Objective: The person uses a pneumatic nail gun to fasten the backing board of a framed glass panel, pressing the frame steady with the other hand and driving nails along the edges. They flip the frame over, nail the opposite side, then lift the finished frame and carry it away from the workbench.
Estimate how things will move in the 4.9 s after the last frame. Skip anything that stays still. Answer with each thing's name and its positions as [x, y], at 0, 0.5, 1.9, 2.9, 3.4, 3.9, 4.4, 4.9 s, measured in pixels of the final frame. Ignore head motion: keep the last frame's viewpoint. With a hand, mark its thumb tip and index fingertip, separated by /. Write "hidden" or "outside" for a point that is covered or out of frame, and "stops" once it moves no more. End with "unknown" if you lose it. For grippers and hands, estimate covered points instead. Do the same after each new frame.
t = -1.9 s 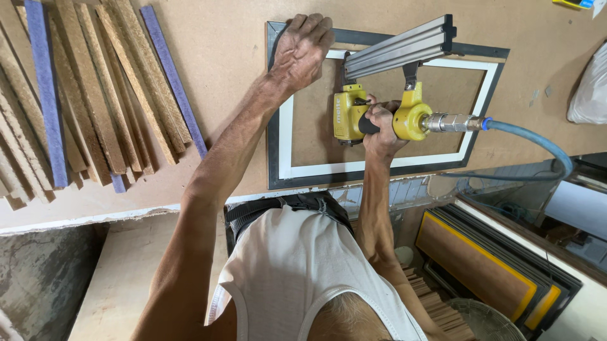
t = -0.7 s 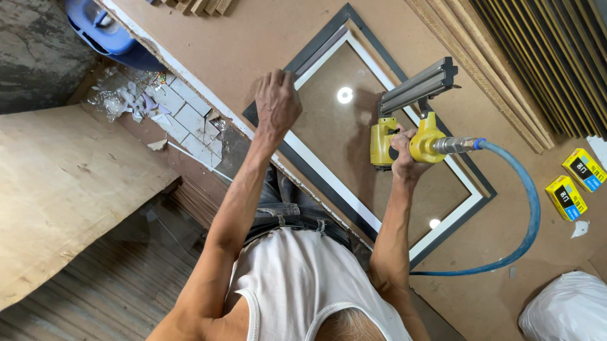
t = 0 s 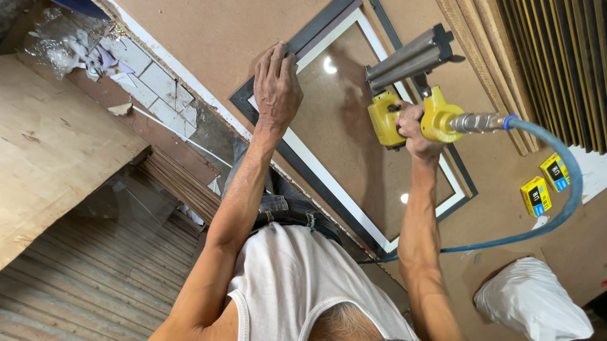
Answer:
yellow pneumatic nail gun: [410, 102] [399, 58] [347, 98] [419, 282] [427, 272] [423, 274] [430, 280] [423, 275]
black frame with glass panel: [353, 128] [354, 115] [359, 125] [389, 138] [406, 145] [376, 159] stops
short purple strip: [308, 45] [309, 49] [312, 48] hidden hidden [423, 233] stops
long wooden strip: hidden hidden hidden hidden hidden [471, 67] [457, 84] [440, 102]
left hand: [291, 63]/[290, 53] [292, 66]/[293, 57] [277, 87]/[274, 75] unknown
right hand: [407, 119]/[414, 118] [399, 71]/[407, 74] [351, 119]/[356, 119] [418, 285]/[434, 288] [426, 273]/[439, 273] [424, 281]/[435, 282] [433, 287]/[444, 290] [422, 281]/[427, 282]

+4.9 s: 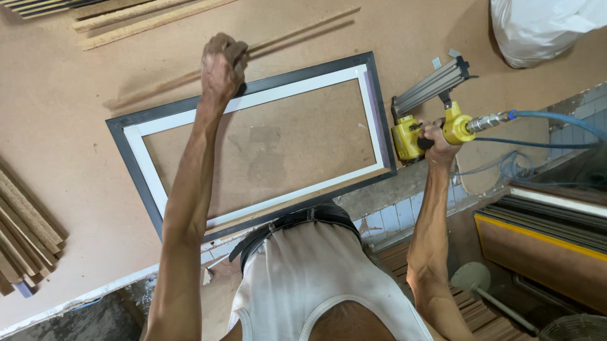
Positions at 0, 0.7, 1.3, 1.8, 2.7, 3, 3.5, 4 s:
yellow pneumatic nail gun: [429, 123] [431, 124] [433, 124] [427, 117] [381, 103] [374, 110] [319, 118] [320, 119]
black frame with glass panel: [258, 150] [258, 150] [258, 150] [258, 150] [258, 150] [244, 159] [243, 153] [247, 154]
long wooden strip: [235, 57] [245, 98] [242, 101] [240, 103] [235, 109] [235, 108] [236, 103] [236, 103]
left hand: [244, 55]/[246, 49] [258, 95]/[259, 91] [286, 90]/[285, 81] [297, 84]/[298, 84] [302, 86]/[302, 85] [302, 85]/[303, 82] [249, 98]/[251, 96] [255, 96]/[254, 94]
right hand: [433, 128]/[438, 122] [436, 130]/[441, 123] [436, 134]/[442, 127] [424, 130]/[434, 123] [383, 113]/[390, 106] [374, 122]/[380, 117] [320, 128]/[324, 120] [322, 131]/[325, 122]

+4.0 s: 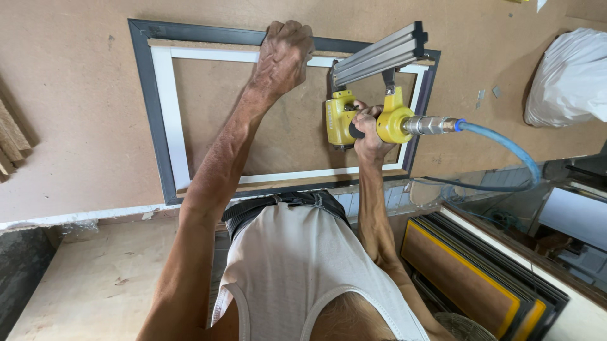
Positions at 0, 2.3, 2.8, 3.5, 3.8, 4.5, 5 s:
yellow pneumatic nail gun: [368, 106] [286, 94] [281, 105] [270, 94] [212, 67] [202, 65] [207, 157]
black frame with glass panel: [283, 114] [274, 104] stops
short purple strip: hidden outside [117, 94] [162, 90] [167, 93] [172, 93] [168, 98]
long wooden strip: [289, 52] [290, 25] stops
left hand: [306, 51]/[307, 48] [44, 115]/[21, 114] [125, 115]/[118, 111] [169, 110]/[159, 108] [174, 112]/[165, 109] [178, 113]/[170, 108] [190, 138]/[169, 136]
right hand: [364, 118]/[372, 111] [302, 81]/[304, 71] [293, 83]/[294, 77] [296, 76]/[299, 72] [246, 50]/[252, 48] [247, 48]/[249, 44] [254, 125]/[255, 121]

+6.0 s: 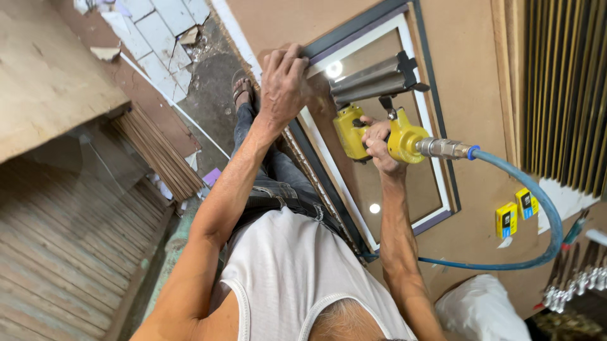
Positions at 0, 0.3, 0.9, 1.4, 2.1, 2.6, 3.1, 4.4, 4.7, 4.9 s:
yellow pneumatic nail gun: [376, 121] [415, 239] [406, 276] [420, 276] stops
black frame with glass panel: [372, 133] [376, 140] [366, 142] [420, 112] hidden hidden hidden hidden hidden hidden
black frame with glass panel: hidden hidden hidden outside outside outside outside [584, 102] [430, 147] [401, 137]
short purple strip: [425, 225] [425, 225] [445, 262] [468, 207] hidden hidden hidden hidden hidden hidden
short purple strip: [346, 41] [333, 41] [320, 18] outside hidden hidden hidden hidden hidden hidden
long wooden strip: [429, 109] [426, 111] [421, 114] [501, 70] hidden hidden hidden hidden hidden hidden
left hand: [301, 68]/[303, 60] [291, 67]/[295, 50] [302, 50]/[301, 28] [326, 32]/outside unknown
right hand: [374, 143]/[380, 141] [407, 249]/[418, 249] [396, 284]/[394, 273] [352, 198]/[358, 193] unknown

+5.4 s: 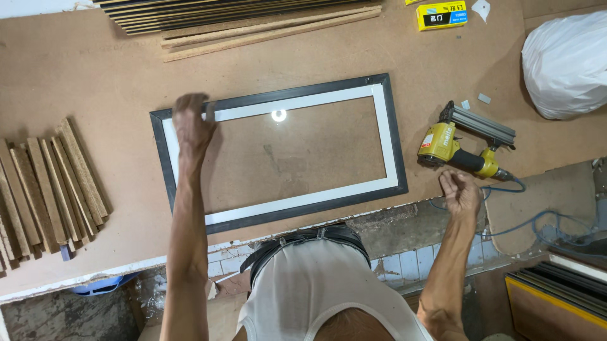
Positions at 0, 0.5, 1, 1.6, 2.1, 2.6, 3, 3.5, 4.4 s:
yellow pneumatic nail gun: [465, 147] [467, 142] [454, 141] [454, 142] [453, 139] [450, 137] [397, 122] [378, 114] [304, 127]
long wooden strip: [272, 36] [273, 38] [264, 80] [273, 107] [272, 109] [271, 110] [271, 113] [263, 118] [277, 109]
left hand: [212, 102]/[207, 97] [260, 45]/[257, 37] [245, 90]/[245, 83] [256, 115]/[258, 106] [318, 104]/[319, 97] [326, 98]/[330, 96] [327, 103]/[329, 98] [331, 103]/[334, 98] [268, 109]/[273, 104]
right hand: [460, 168]/[459, 167] [483, 150]/[477, 151] [455, 146]/[470, 139] [454, 147]/[464, 145] [453, 148]/[466, 141] [453, 151]/[464, 145] [402, 139]/[411, 133] [393, 133]/[399, 129] [328, 143]/[335, 134]

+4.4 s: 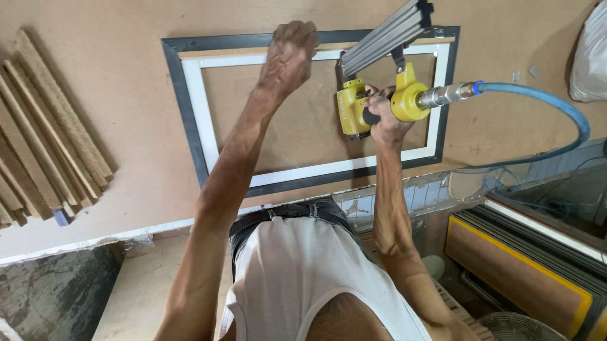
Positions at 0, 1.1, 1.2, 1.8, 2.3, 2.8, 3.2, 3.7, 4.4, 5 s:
yellow pneumatic nail gun: [379, 90] [297, 92] [291, 89] [300, 96] [351, 87] [331, 78] [313, 78] [318, 79] [310, 97] [322, 73]
black frame with glass panel: [311, 112] [314, 107] [312, 108] [315, 107] [304, 100] stops
long wooden strip: [318, 47] [317, 54] [317, 49] [320, 48] [311, 35] stops
short wooden strip: [64, 106] [64, 106] [64, 106] [64, 106] [66, 95] [119, 99] [141, 100] [123, 131] [123, 131] [113, 102]
left hand: [304, 45]/[310, 38] [217, 49]/[229, 40] [225, 51]/[235, 39] [236, 60]/[244, 41] [133, 115]/[113, 111] [144, 133]/[136, 129] [150, 123]/[148, 120] [84, 175]/[83, 173] [74, 219]/[69, 216] [115, 134]/[103, 138]
right hand: [377, 102]/[388, 92] [297, 107]/[304, 98] [291, 104]/[298, 93] [303, 114]/[311, 104] [357, 98]/[366, 85] [336, 86]/[338, 77] [320, 93]/[323, 94] [318, 98]/[323, 100] [317, 123]/[316, 110] [330, 84]/[331, 76]

